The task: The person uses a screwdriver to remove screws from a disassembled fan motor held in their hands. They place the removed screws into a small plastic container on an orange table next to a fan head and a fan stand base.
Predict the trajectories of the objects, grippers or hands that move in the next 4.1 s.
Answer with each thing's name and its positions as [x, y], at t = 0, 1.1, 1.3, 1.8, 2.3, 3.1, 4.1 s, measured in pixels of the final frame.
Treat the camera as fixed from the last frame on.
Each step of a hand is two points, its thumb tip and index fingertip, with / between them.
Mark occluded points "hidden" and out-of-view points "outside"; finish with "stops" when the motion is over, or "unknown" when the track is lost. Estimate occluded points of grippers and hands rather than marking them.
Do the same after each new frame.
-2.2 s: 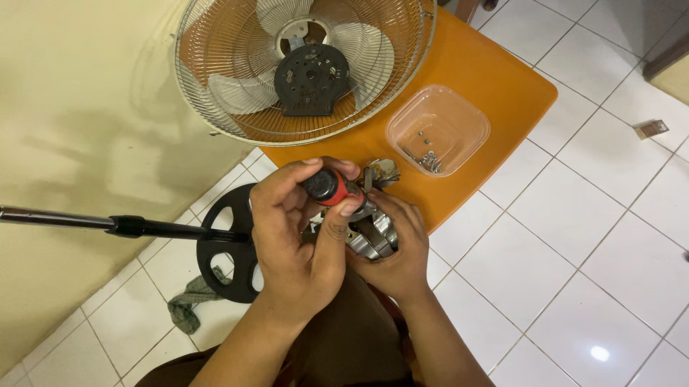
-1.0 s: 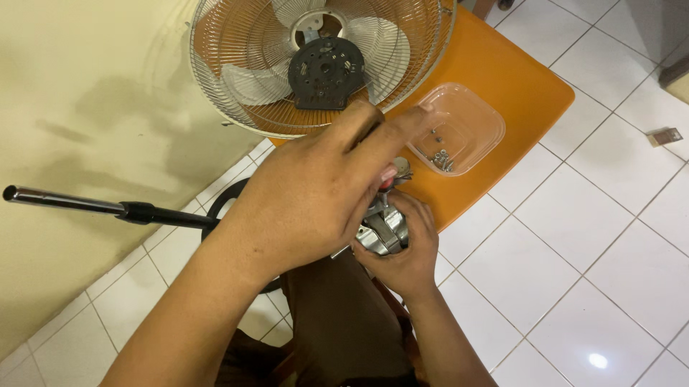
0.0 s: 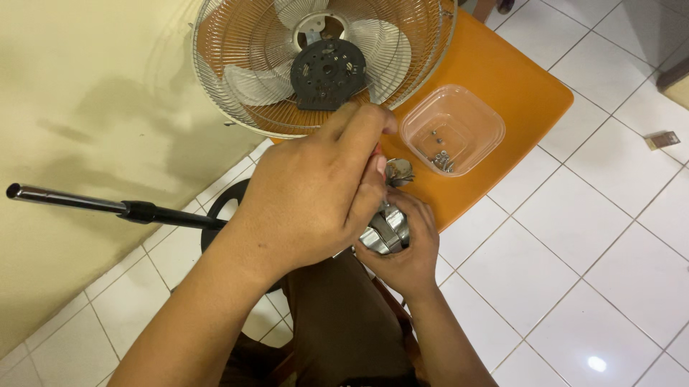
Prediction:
left hand: [383, 166]/[382, 132] [385, 152]/[397, 103] [405, 158]/[376, 133] [404, 168]/[374, 137] [407, 165]/[376, 137] [386, 145]/[391, 113] [389, 156]/[404, 128]
right hand: [355, 239]/[385, 196] [350, 236]/[373, 212] stops

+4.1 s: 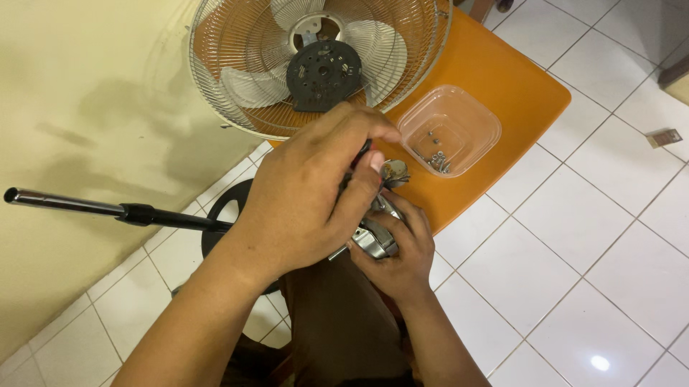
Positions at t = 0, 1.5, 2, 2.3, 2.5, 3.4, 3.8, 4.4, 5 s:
red and black screwdriver: [364, 152] [376, 175] [377, 178] [368, 162] [376, 185] [372, 173] [374, 166] [376, 182] [376, 177]
left hand: [382, 158]/[396, 131] [379, 164]/[389, 115] [383, 159]/[396, 116] [383, 170]/[377, 127] [390, 160]/[386, 129] [402, 180]/[397, 141] [394, 180]/[389, 140] [394, 167]/[394, 120] [384, 165]/[390, 111]

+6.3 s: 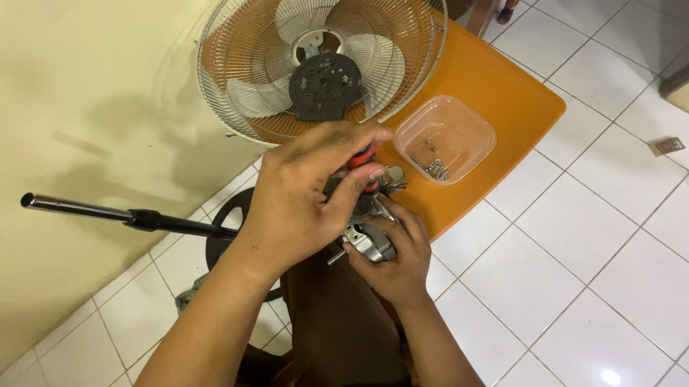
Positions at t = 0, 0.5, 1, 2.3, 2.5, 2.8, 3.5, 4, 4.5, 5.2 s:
red and black screwdriver: [370, 183] [377, 175] [374, 179] [360, 166] [361, 169] [362, 168] [327, 146] [293, 174] [291, 228] [313, 203]
metal fan motor: [368, 224] [370, 223] [368, 222] [368, 221] [367, 222] [367, 221] [364, 212] [363, 213] [361, 211] [361, 206]
left hand: [377, 169]/[387, 131] [390, 165]/[397, 131] [381, 169]/[398, 133] [381, 181]/[359, 93] [376, 188]/[350, 90] [375, 190]/[352, 89] [345, 157]/[272, 81] [275, 168]/[277, 161] [293, 204]/[302, 176] [339, 201]/[336, 182]

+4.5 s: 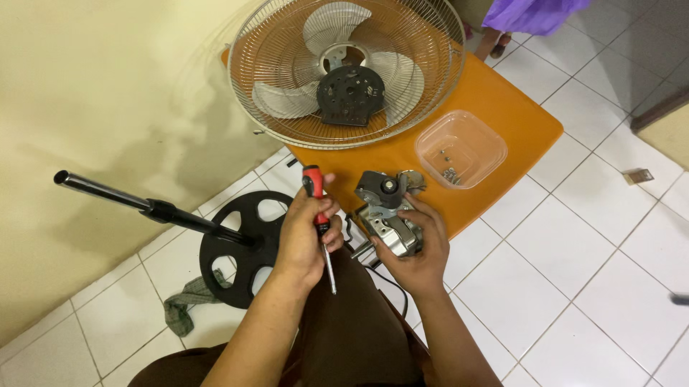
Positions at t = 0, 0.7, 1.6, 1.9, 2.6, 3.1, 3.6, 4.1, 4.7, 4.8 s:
red and black screwdriver: [322, 224] [341, 203] [342, 205] [345, 212] [341, 214] [336, 210] [330, 237] [352, 345] [336, 267] [331, 246]
left hand: [327, 200]/[334, 176] [367, 202]/[364, 184] [374, 214]/[363, 204] [382, 221]/[359, 218] [367, 218]/[364, 209] [364, 215]/[355, 188] [339, 207]/[340, 199] [343, 304]/[353, 318] [315, 234]/[330, 248] [315, 213]/[327, 225]
right hand: [374, 236]/[401, 214] [373, 237]/[394, 217] [375, 239]/[388, 213] [376, 238]/[388, 214] [371, 239]/[399, 214] [371, 239]/[394, 214] [371, 238]/[393, 213] [370, 236]/[392, 213] [370, 238]/[386, 213] [369, 238]/[382, 214]

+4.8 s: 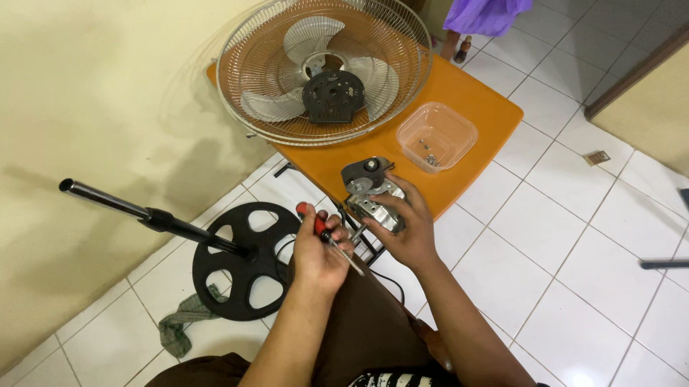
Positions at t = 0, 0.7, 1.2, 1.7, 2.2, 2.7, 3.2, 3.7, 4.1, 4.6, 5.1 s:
red and black screwdriver: [327, 236] [335, 227] [338, 219] [346, 221] [343, 223] [343, 228] [343, 227] [342, 227] [342, 227] [341, 227] [323, 251]
left hand: [309, 207]/[322, 217] [337, 205]/[345, 199] [358, 215]/[351, 200] [383, 220]/[364, 205] [375, 220]/[360, 205] [375, 223]/[361, 210] [375, 220]/[361, 209] [373, 219]/[359, 209] [373, 219]/[358, 209] [368, 218]/[355, 209] [301, 231]/[316, 232]
right hand: [363, 222]/[373, 199] [362, 224]/[373, 199] [363, 223]/[380, 198] [365, 219]/[402, 191] [367, 223]/[381, 201] [368, 221]/[380, 205] stops

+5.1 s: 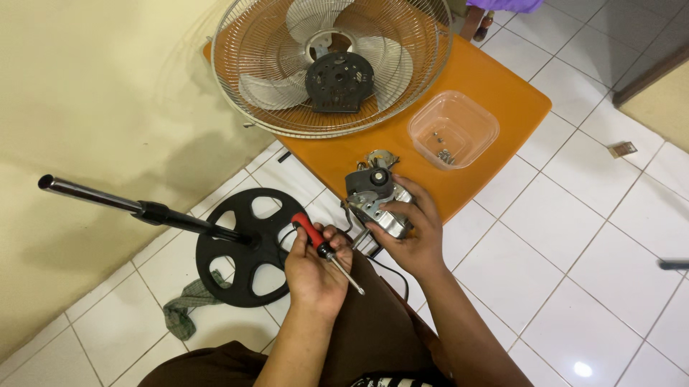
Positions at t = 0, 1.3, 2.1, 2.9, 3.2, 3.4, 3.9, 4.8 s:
red and black screwdriver: [325, 250] [334, 246] [338, 205] [308, 224] [286, 215] [293, 207] [327, 200] [330, 208]
left hand: [302, 228]/[318, 230] [312, 231]/[331, 237] [317, 193]/[342, 196] [288, 218]/[313, 210] [269, 213]/[290, 203] [284, 201]/[300, 191] [346, 196]/[335, 184] [366, 205]/[340, 184]

